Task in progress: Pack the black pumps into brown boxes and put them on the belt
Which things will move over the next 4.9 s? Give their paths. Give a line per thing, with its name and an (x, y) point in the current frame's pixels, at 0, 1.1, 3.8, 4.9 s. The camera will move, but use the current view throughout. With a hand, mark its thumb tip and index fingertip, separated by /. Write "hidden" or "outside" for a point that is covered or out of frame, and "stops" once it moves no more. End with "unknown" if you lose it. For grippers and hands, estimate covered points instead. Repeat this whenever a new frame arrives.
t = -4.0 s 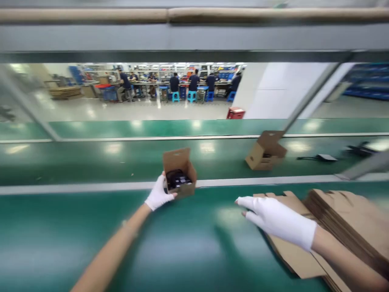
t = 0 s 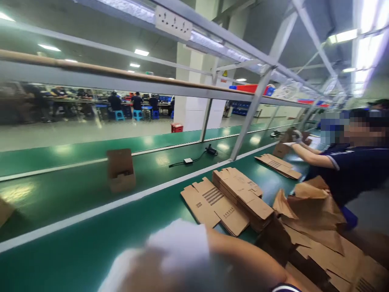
brown cardboard box: hidden (124, 262) (94, 231) (94, 231)
black pump with cable and controller: (211, 151) (211, 151) (134, 209) outside
left hand: (136, 263)/(140, 244) (111, 242)/(119, 239) (142, 218)/(141, 206) outside/(128, 279)
right hand: (159, 273)/(155, 255) (128, 218)/(125, 227) (153, 220)/(147, 209) (109, 254)/(99, 265)

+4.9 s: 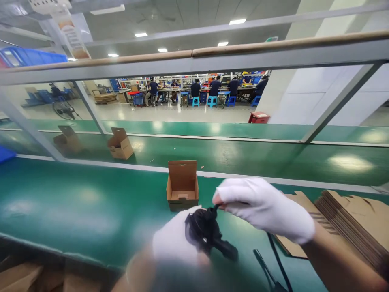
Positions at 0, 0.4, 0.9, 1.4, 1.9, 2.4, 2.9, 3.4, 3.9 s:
black pump with cable and controller: (205, 232) (185, 206) (179, 178) (185, 195) (183, 192) (189, 194) (190, 196) (183, 193) (185, 195)
left hand: (222, 264)/(222, 231) (202, 230)/(197, 197) (169, 191)/(167, 179) (171, 196)/(171, 181) (175, 198)/(169, 183) (193, 201)/(192, 191) (196, 205)/(195, 195) (186, 212)/(188, 201) (181, 208)/(178, 180)
right hand: (220, 204)/(211, 206) (198, 212)/(183, 196) (183, 179)/(179, 172) (179, 197)/(179, 197) (214, 211)/(215, 215) (226, 252)/(218, 252) (199, 184)/(195, 178) (195, 200)/(190, 193) (196, 202)/(186, 197)

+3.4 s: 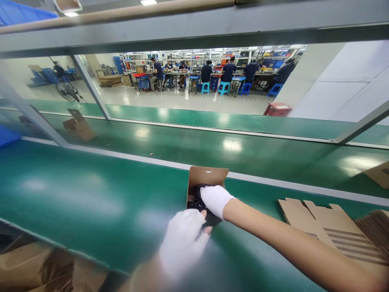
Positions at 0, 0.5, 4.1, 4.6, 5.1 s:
brown cardboard box: (207, 195) (206, 193) hidden (158, 138) (158, 138)
black pump with cable and controller: (199, 203) (201, 202) hidden (159, 136) (159, 136)
brown cardboard box: hidden hidden hidden (230, 208) (235, 247)
left hand: (204, 228)/(207, 215) (196, 219)/(192, 183) unknown

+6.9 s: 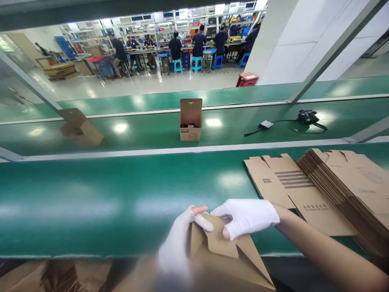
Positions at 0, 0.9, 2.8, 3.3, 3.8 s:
brown cardboard box: (225, 255) (198, 189) (164, 161) stops
black pump with cable and controller: (308, 118) (308, 118) (308, 118) (242, 88) (247, 151)
left hand: (201, 267)/(205, 209) (159, 161)/(175, 161) unknown
right hand: (224, 239)/(219, 232) (217, 231)/(200, 225) (254, 129)/(261, 128) (248, 123)/(251, 128) (256, 169)/(246, 155)

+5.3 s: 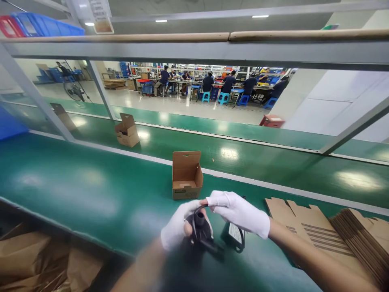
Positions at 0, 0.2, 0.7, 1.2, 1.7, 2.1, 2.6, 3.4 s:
black pump with cable and controller: (202, 230) (193, 225) (183, 172) (188, 182) (184, 184) (192, 189) (194, 186) (185, 184)
left hand: (189, 230)/(208, 217) (182, 205)/(194, 201) (173, 178)/(164, 165) (177, 186)/(177, 171) (175, 186)/(175, 172) (190, 195)/(195, 181) (196, 195)/(194, 180) (189, 197)/(192, 193)
right hand: (209, 210)/(200, 209) (208, 221)/(193, 204) (188, 172)/(184, 161) (183, 185)/(184, 185) (191, 182)/(193, 184) (222, 220)/(216, 212) (228, 203)/(223, 201) (191, 181)/(191, 180)

